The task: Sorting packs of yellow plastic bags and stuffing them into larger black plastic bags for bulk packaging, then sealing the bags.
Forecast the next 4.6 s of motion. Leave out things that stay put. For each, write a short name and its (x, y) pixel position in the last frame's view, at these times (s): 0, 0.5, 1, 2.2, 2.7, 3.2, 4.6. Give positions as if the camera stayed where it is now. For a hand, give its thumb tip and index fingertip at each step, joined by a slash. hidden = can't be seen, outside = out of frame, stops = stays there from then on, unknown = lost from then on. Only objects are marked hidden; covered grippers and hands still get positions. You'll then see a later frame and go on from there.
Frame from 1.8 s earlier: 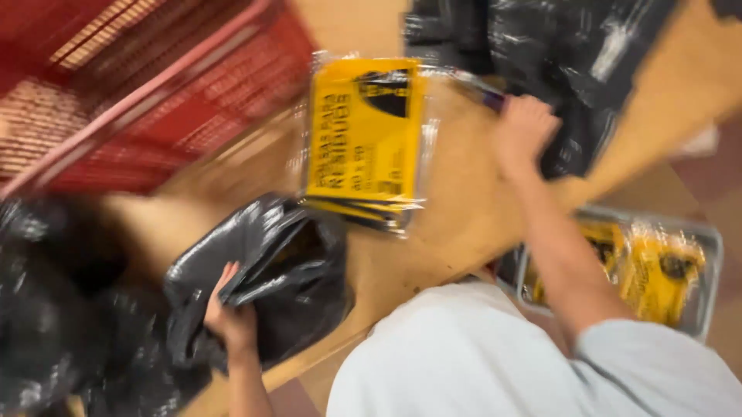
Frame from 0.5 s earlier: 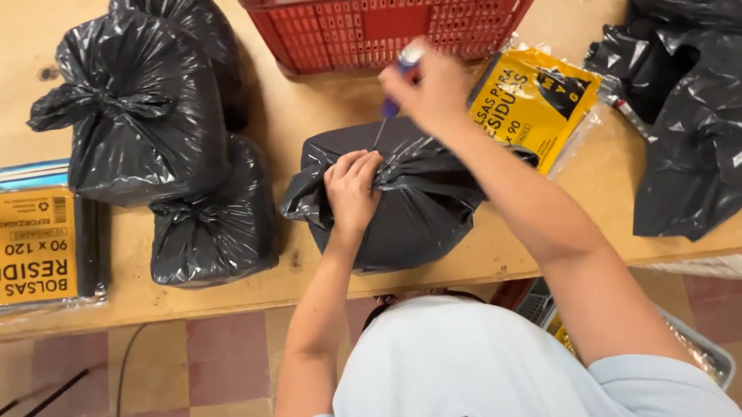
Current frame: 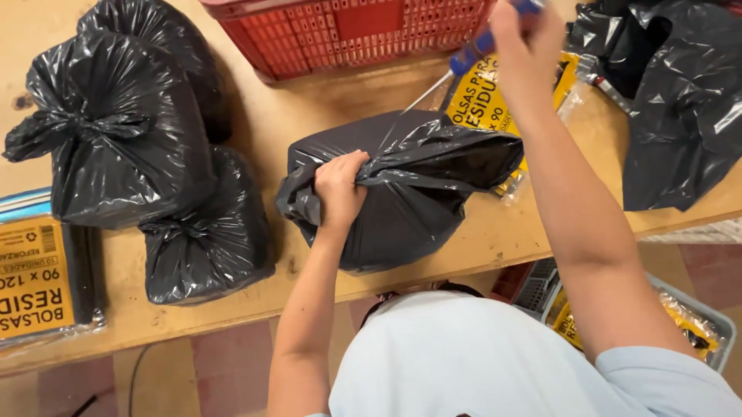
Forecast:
filled black plastic bag: (388, 191) (383, 187) (387, 184) (419, 175) (435, 162) (409, 178) (386, 186)
blue and red screwdriver: (461, 64) (394, 241) (515, 253) (481, 168) (592, 172) (587, 162) (581, 157)
left hand: (353, 186)/(366, 158) (360, 163)/(367, 150) (362, 168)/(359, 156) (532, 138)/(510, 151) (493, 167)/(470, 138) (374, 209)/(379, 207) (359, 191)/(356, 184)
right hand: (498, 7)/(497, 19) (396, 270)/(398, 251) (567, 260)/(582, 243) (540, 135)/(525, 149) (652, 168)/(633, 176) (610, 143)/(607, 153) (392, 201)/(384, 171)

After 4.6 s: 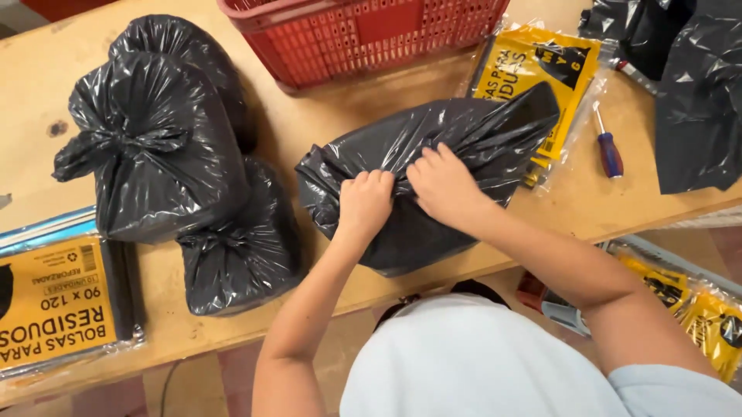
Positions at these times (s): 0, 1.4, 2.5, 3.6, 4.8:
filled black plastic bag: (415, 185) (412, 190) (409, 190) (400, 166) (398, 165)
left hand: (389, 193)/(386, 186) (383, 198)/(382, 198) (390, 201)/(380, 207) (390, 204)/(380, 216) (387, 197)/(379, 208)
right hand: (422, 200)/(412, 171) (422, 192)/(419, 173) (418, 180)/(434, 184) (408, 164)/(426, 175) (411, 168)/(426, 177)

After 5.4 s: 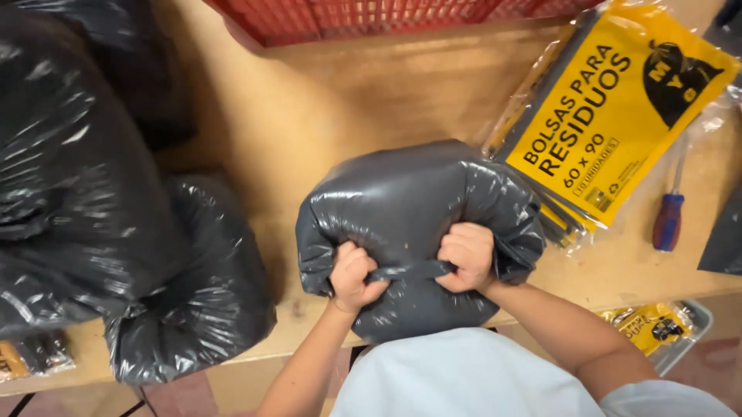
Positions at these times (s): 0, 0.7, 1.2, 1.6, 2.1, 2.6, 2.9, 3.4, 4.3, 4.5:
filled black plastic bag: (412, 241) (416, 251) (406, 242) (406, 234) (405, 230) (405, 229) (406, 230) (411, 233) (420, 268) (413, 255)
left hand: (389, 280)/(375, 273) (361, 262)/(344, 268) (363, 275)/(348, 276) (365, 273)/(348, 277) (366, 269)/(349, 275) (367, 269)/(352, 275) (368, 269)/(352, 275) (366, 265)/(354, 272) (369, 281)/(369, 279) (360, 262)/(357, 262)
right hand: (429, 269)/(447, 265) (449, 273)/(469, 254) (444, 265)/(467, 252) (444, 265)/(470, 254) (446, 268)/(471, 256) (449, 269)/(472, 255) (451, 269)/(472, 256) (452, 267)/(472, 251) (463, 259)/(459, 250) (472, 235)/(470, 233)

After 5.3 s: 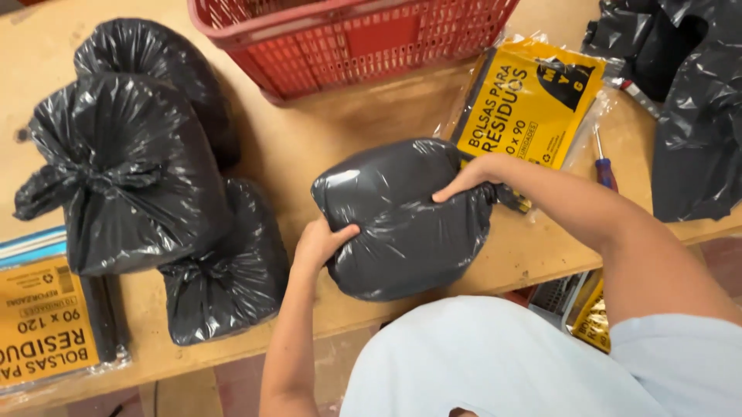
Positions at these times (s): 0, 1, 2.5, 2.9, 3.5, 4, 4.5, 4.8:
filled black plastic bag: (402, 218) (380, 225) (394, 237) (387, 241) (385, 238) (381, 243) (388, 238) (388, 242)
left hand: (364, 227)/(333, 218) (349, 272)/(339, 278) (389, 259)/(377, 265) (380, 223)/(372, 226) (384, 235)/(388, 222) (384, 246)/(376, 241) (378, 244)/(377, 233) (370, 256)/(364, 248)
right hand: (427, 207)/(456, 180) (423, 204)/(438, 235) (392, 245)/(403, 248) (391, 246)/(401, 248) (386, 237)/(398, 242) (385, 245)/(396, 243) (389, 240)/(397, 241) (388, 239)/(394, 243)

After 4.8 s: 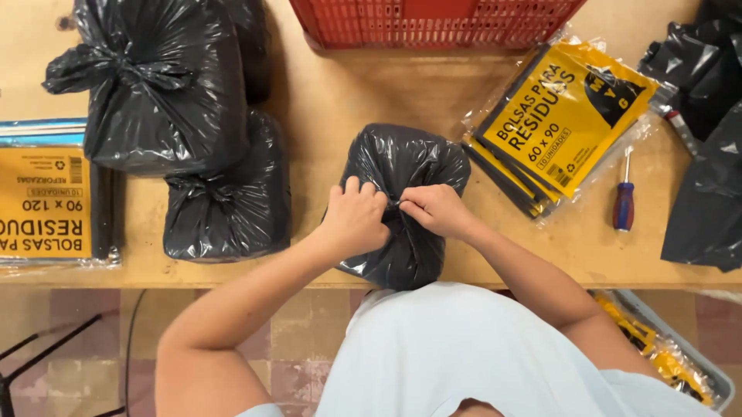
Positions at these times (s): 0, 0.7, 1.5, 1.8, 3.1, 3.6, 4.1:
filled black plastic bag: (400, 206) (392, 203) (388, 198) (391, 203) (390, 195) (383, 194) (380, 199)
left hand: (379, 215)/(375, 207) (410, 226)/(387, 236) (378, 217)/(361, 234) (379, 225)/(362, 237) (383, 211)/(398, 205) (385, 217)/(381, 206) (389, 194)/(383, 204)
right hand: (401, 203)/(405, 210) (403, 216)/(419, 205) (405, 188)/(425, 179) (403, 189)/(424, 180) (395, 209)/(397, 208) (380, 214)/(388, 213) (390, 205)/(391, 207)

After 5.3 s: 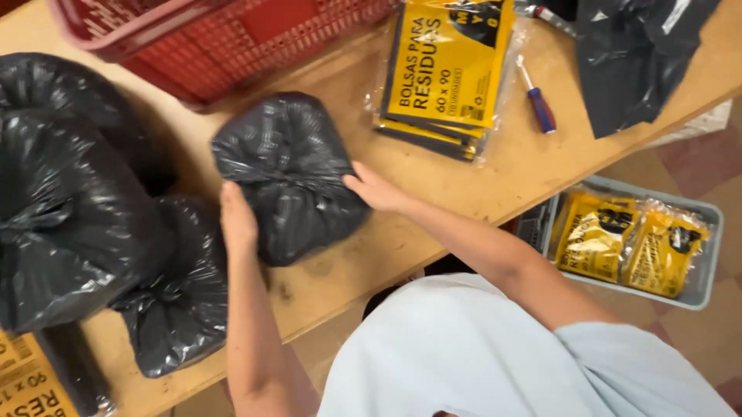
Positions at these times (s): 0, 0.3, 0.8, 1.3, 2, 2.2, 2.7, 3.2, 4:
grey marker with red end: (556, 21) (556, 21) (510, 67) (457, 120) (459, 380) (447, 404) (350, 307) (343, 272) (405, 314)
red marker cap: hidden hidden hidden (454, 126) (422, 351) outside (380, 416) (366, 416) (365, 374)
left hand: (226, 176)/(228, 181) (235, 193)/(226, 186) (515, 345)/(500, 342) outside outside outside outside outside (375, 379)/(371, 364)
right hand: (340, 176)/(338, 162) (445, 73)/(448, 68) unknown

